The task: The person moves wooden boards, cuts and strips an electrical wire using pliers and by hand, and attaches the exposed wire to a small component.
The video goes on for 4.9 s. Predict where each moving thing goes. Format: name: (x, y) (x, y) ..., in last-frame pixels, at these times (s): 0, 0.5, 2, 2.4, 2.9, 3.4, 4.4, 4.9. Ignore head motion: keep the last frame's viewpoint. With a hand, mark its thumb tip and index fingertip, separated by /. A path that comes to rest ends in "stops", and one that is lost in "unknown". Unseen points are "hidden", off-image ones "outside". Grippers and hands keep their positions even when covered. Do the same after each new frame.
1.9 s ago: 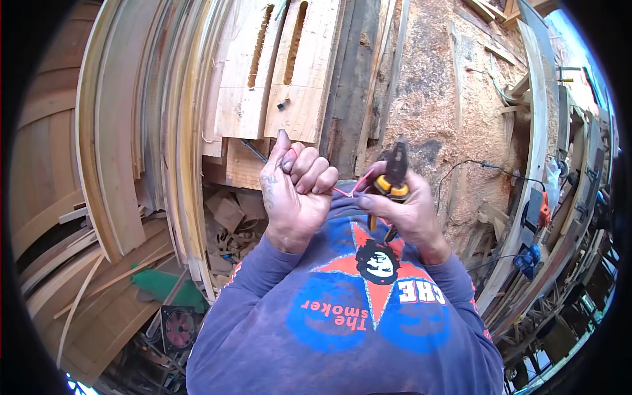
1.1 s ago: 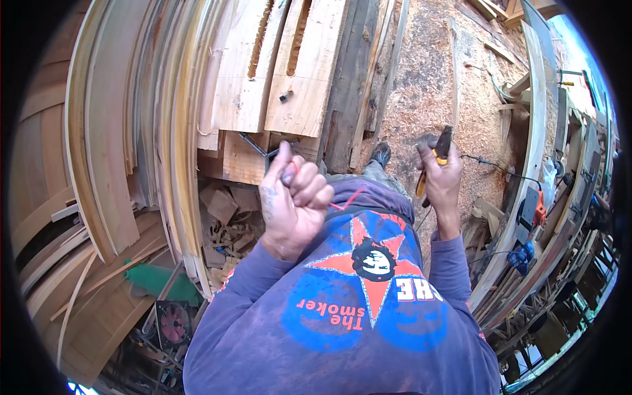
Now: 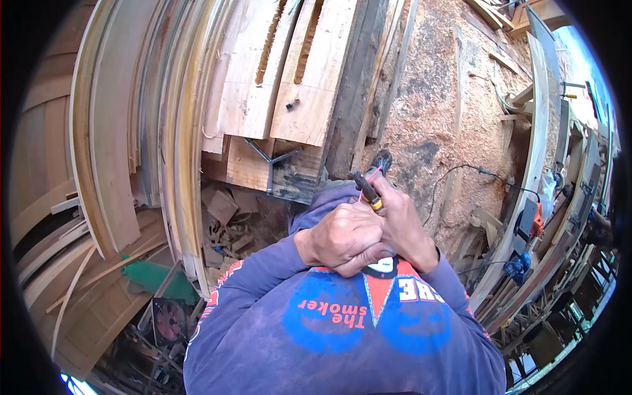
pliers with yellow and black handles: (372, 197) (471, 185) (277, 47) stops
red insulated wire: (361, 202) (316, 204) (191, 190) (247, 173) (261, 172) (271, 175) (271, 183) (269, 184)
left hand: (387, 256)/(362, 248) (274, 186)/(287, 222) (154, 161)/(160, 192) (224, 185)/(234, 165) (273, 180)/(272, 172) (271, 186)/(279, 172) (275, 189)/(279, 181) (275, 191)/(261, 188)
right hand: (362, 205)/(367, 184) (465, 170)/(463, 173) (220, 212)/(199, 180) (289, 178)/(275, 165) (304, 179)/(295, 169) (303, 173)/(295, 164) (312, 179)/(308, 174) (329, 158)/(327, 131)

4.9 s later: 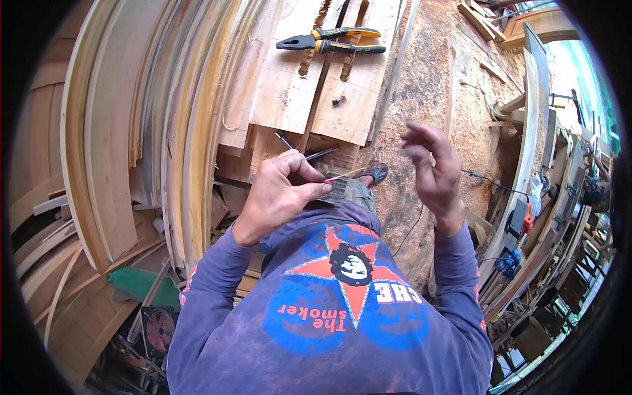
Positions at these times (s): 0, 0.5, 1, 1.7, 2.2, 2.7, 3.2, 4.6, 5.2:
pliers with yellow and black handles: (327, 41) (327, 41) (327, 41) (327, 41) (327, 41) (335, 38) (361, 150) (338, 155) (336, 164)
red insulated wire: (322, 182) (332, 192) (326, 187) (318, 180) (285, 188) (280, 156) (281, 153) (294, 173) (281, 174)
left hand: (328, 189)/(314, 186) (331, 201)/(332, 194) (327, 197)/(321, 183) (312, 189)/(316, 184) (283, 151)/(287, 129) (257, 128)/(266, 117) (285, 127)/(294, 127) (294, 122)/(305, 125) (294, 135)/(305, 139)
right hand: (391, 158)/(396, 132) (348, 194)/(349, 187) (354, 184)/(351, 174) (331, 167)/(329, 165) (355, 56)/(353, 22) (352, 51)/(362, 47) (375, 168)/(363, 134) (327, 181)/(328, 160) (324, 184)/(328, 164)

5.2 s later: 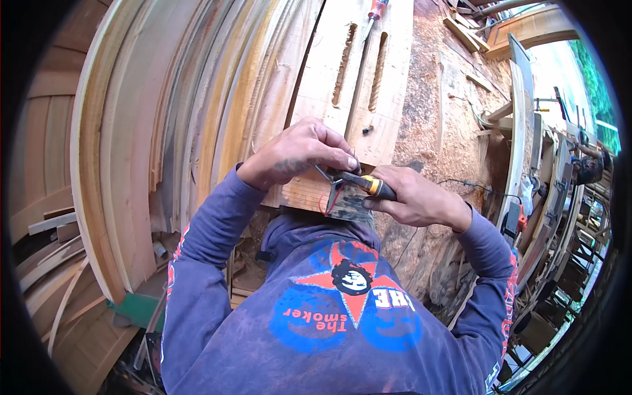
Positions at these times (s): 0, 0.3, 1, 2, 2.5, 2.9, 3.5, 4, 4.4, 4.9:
pliers with yellow and black handles: (376, 188) (371, 182) (359, 194) (372, 159) (359, 142) (362, 109) (376, 64) stops
red insulated wire: (334, 198) hidden hidden (290, 97) (270, 104) stops
small black component with spring: (366, 130) (366, 130) (366, 130) (366, 130) (366, 130) (366, 130) (366, 130) (373, 129) (373, 139) (377, 146)
short bare copper wire piece: hidden hidden hidden (335, 137) (322, 133) (325, 113) (336, 127) stops
left hand: (350, 164)/(355, 167) (354, 172)/(351, 167) (327, 181)/(329, 175) (298, 104)/(295, 99) (314, 129)/(317, 122) (316, 108)/(316, 110) (325, 126)/(324, 117) (366, 134)/(367, 126) (371, 147)/(376, 128) (368, 153)/(377, 138)
right hand: (370, 206)/(370, 188) (376, 194)/(376, 178) (344, 211)/(348, 201) (385, 171)/(386, 157) (381, 149)/(378, 134) (377, 107)/(362, 80) (376, 78)/(385, 52) (380, 131)/(377, 125) (383, 144)/(381, 135) (385, 148)/(379, 141)

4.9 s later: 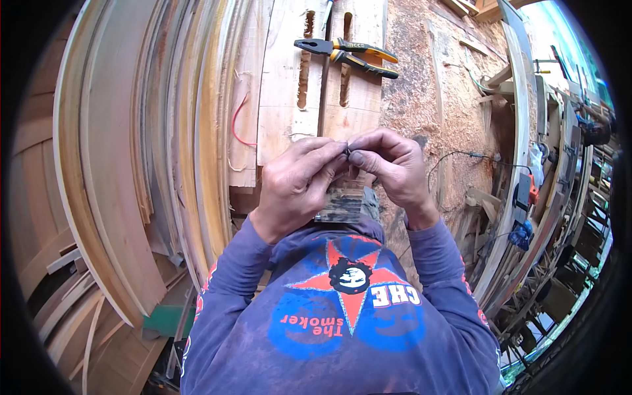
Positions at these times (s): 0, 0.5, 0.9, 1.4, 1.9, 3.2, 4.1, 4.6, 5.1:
pliers with yellow and black handles: (345, 51) (345, 51) (345, 51) (345, 51) (345, 51) (367, 156) (349, 164) stops
small black component with spring: (348, 151) (342, 152) (334, 146) (321, 147) (319, 148) (335, 166) (319, 153) (318, 154) (316, 150)
left hand: (336, 163)/(342, 146) (333, 161)/(339, 145) (327, 152)/(327, 138) (316, 155)/(320, 143) (312, 154)/(320, 143) (321, 173)/(330, 155) (313, 157)/(317, 149) (314, 160)/(316, 151) (313, 153)/(311, 143)
right hand: (356, 154)/(349, 145) (347, 151)/(345, 147) (343, 144)/(341, 139) (337, 151)/(326, 138) (356, 73)/(362, 35) (379, 156)/(365, 117) (351, 181)/(345, 157) (340, 191)/(331, 172) (343, 188)/(344, 169)

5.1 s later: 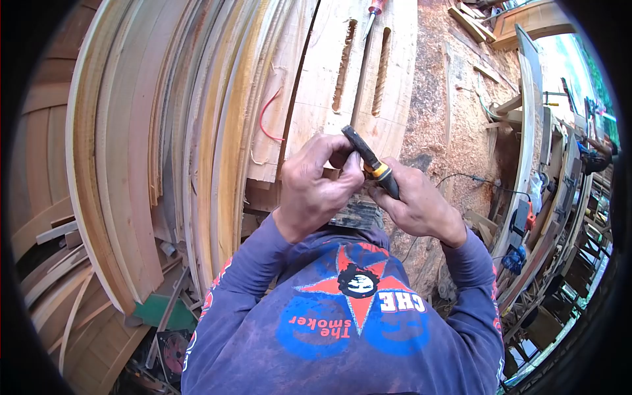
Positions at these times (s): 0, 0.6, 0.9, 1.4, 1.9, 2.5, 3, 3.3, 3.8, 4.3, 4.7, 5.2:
pliers with yellow and black handles: (379, 171) (377, 158) (372, 155) (363, 161) (364, 153) (355, 146) (351, 146) (345, 147) (363, 139) (380, 84) (385, 85) (385, 85)
small black component with spring: (354, 151) (358, 140) (349, 137) (334, 142) (301, 136) (298, 125) (293, 122) (292, 120) (288, 121) (309, 141) (325, 147) (313, 141)
left hand: (352, 154)/(353, 144) (353, 145)/(354, 136) (345, 144)/(342, 137) (338, 142)/(331, 141) (299, 141)/(294, 138) (297, 128)/(294, 126) (293, 125)/(289, 124) (292, 122)/(288, 123) (288, 124)/(286, 125) (302, 141)/(302, 137) (319, 152)/(321, 143) (306, 145)/(302, 129)
right hand: (372, 191)/(374, 174) (377, 179)/(381, 161) (372, 174)/(377, 156) (369, 176)/(370, 165) (370, 181)/(368, 173) (356, 166)/(347, 174) (365, 168)/(344, 167) (357, 159)/(334, 158) (380, 153)/(355, 144) (382, 91)/(401, 80) (337, 147)/(328, 133) (342, 150)/(334, 143)

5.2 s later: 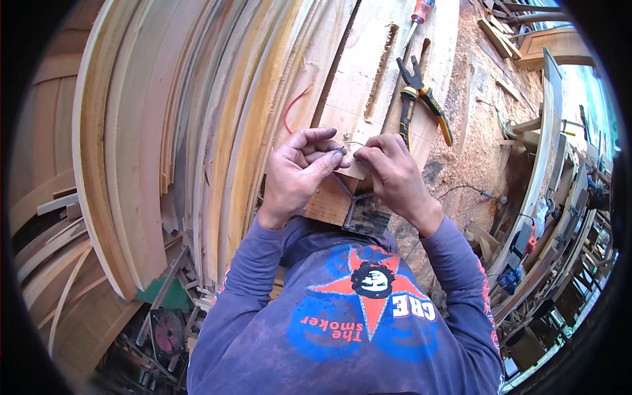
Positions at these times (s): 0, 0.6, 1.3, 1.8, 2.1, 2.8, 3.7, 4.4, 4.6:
small black component with spring: (343, 150) (322, 145) (323, 149) (331, 153) (357, 163) (436, 219) (439, 229) (436, 231) (431, 229)
short bare copper wire piece: (355, 142) (355, 142) (355, 142) (361, 146) (364, 197) (450, 220) (442, 224) (437, 226) (436, 225)
left hand: (336, 154)/(333, 135) (322, 154)/(322, 140) (322, 156)/(320, 142) (331, 160)/(326, 143) (352, 167)/(353, 153) (435, 223)/(436, 208) (434, 232)/(436, 220) (427, 234)/(434, 225) (421, 227)/(429, 220)
right hand: (369, 162)/(363, 154) (366, 148)/(365, 136) (388, 143)/(384, 136) (375, 152)/(376, 146) (391, 200)/(383, 185) (454, 222)/(464, 217) (443, 231)/(453, 227) (448, 230)/(448, 229) (453, 231)/(453, 224)

